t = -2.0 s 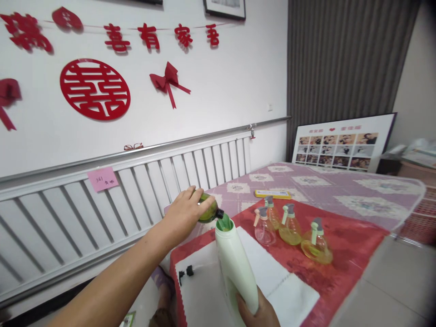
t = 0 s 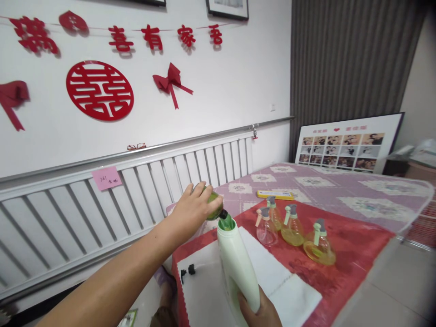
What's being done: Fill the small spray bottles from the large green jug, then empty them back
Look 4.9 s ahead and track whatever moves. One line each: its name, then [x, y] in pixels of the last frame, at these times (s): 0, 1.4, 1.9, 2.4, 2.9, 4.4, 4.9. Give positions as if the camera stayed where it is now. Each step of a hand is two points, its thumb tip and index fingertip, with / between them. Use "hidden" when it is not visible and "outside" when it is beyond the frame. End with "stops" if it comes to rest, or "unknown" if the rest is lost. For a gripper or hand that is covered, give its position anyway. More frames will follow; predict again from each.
large pale green jug: [238, 271] [237, 273] [233, 273] [225, 266] stops
dark green bottle: [212, 205] [212, 203] [189, 223] [168, 286] [156, 304] [179, 305] [183, 308]
black pump cap: [189, 271] [189, 271] [189, 271] [189, 271] [188, 270] [193, 282] [199, 289]
left hand: [203, 209]/[220, 199] [205, 213]/[221, 200] [194, 237]/[181, 212] [172, 288]/[155, 278] [159, 308]/[144, 296] outside/[168, 285] outside/[171, 290]

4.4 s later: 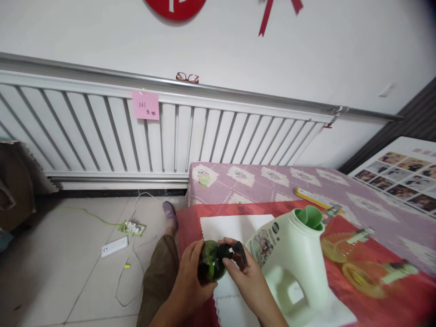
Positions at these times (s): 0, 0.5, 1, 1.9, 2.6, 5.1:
dark green bottle: [211, 262] [214, 266] [218, 269] [219, 269] [217, 270] [221, 203]
black pump cap: [232, 253] [237, 261] [239, 257] [239, 256] [240, 262] [224, 190]
left hand: [206, 279]/[202, 241] [209, 284]/[206, 248] [212, 286]/[208, 249] [215, 290]/[209, 249] [214, 289]/[208, 249] [224, 213]/[211, 192]
right hand: [224, 256]/[222, 240] [223, 263]/[230, 255] [229, 263]/[229, 249] [229, 265]/[230, 243] [227, 266]/[233, 242] unknown

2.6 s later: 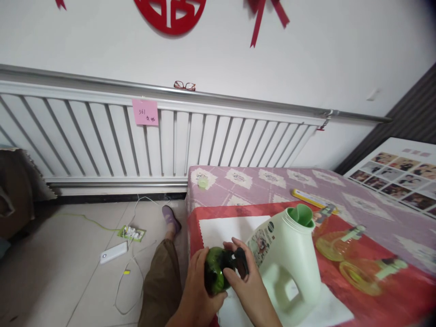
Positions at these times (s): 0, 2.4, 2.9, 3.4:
dark green bottle: [216, 270] [218, 205] stops
black pump cap: [236, 260] [222, 192] stops
left hand: [213, 290]/[206, 250] [223, 215]/[209, 195] [223, 241]/[216, 221] [224, 250]/[219, 231]

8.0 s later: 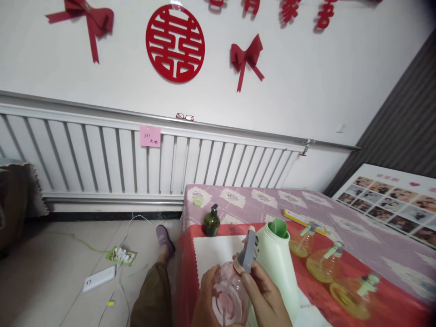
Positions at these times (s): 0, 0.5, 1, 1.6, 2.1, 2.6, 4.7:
large pale green jug: [275, 260] [275, 260] [275, 260] [275, 260] [275, 260] [275, 260] [285, 266]
clear pink bottle: [230, 294] [227, 293] [225, 292] [223, 290] [217, 282] [216, 278] [208, 241]
grey and pink spray head: [247, 251] [248, 255] [242, 250] [264, 245] [333, 252] [413, 306] [313, 298]
left hand: outside/[218, 266] outside/[215, 267] [227, 324]/[213, 267] [224, 322]/[210, 267] [216, 310]/[203, 262] [216, 298]/[203, 259] [213, 253]/[199, 226]
right hand: [241, 269]/[236, 259] [239, 264]/[236, 254] [239, 264]/[237, 268] [251, 254]/[250, 243] [308, 251]/[317, 247] [366, 276]/[380, 283] [286, 295]/[289, 289]

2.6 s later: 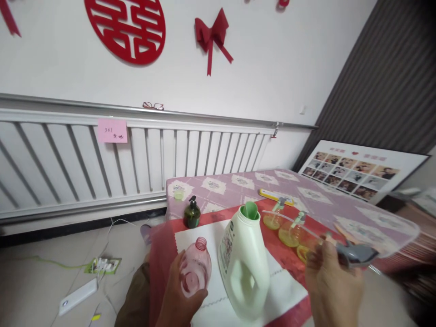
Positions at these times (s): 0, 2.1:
large pale green jug: [244, 260] [253, 248]
clear pink bottle: [196, 269] [185, 234]
grey and pink spray head: [354, 254] [283, 265]
left hand: [197, 288]/[182, 253] [190, 245]/[175, 220]
right hand: [321, 238]/[331, 241] [260, 268]/[263, 261]

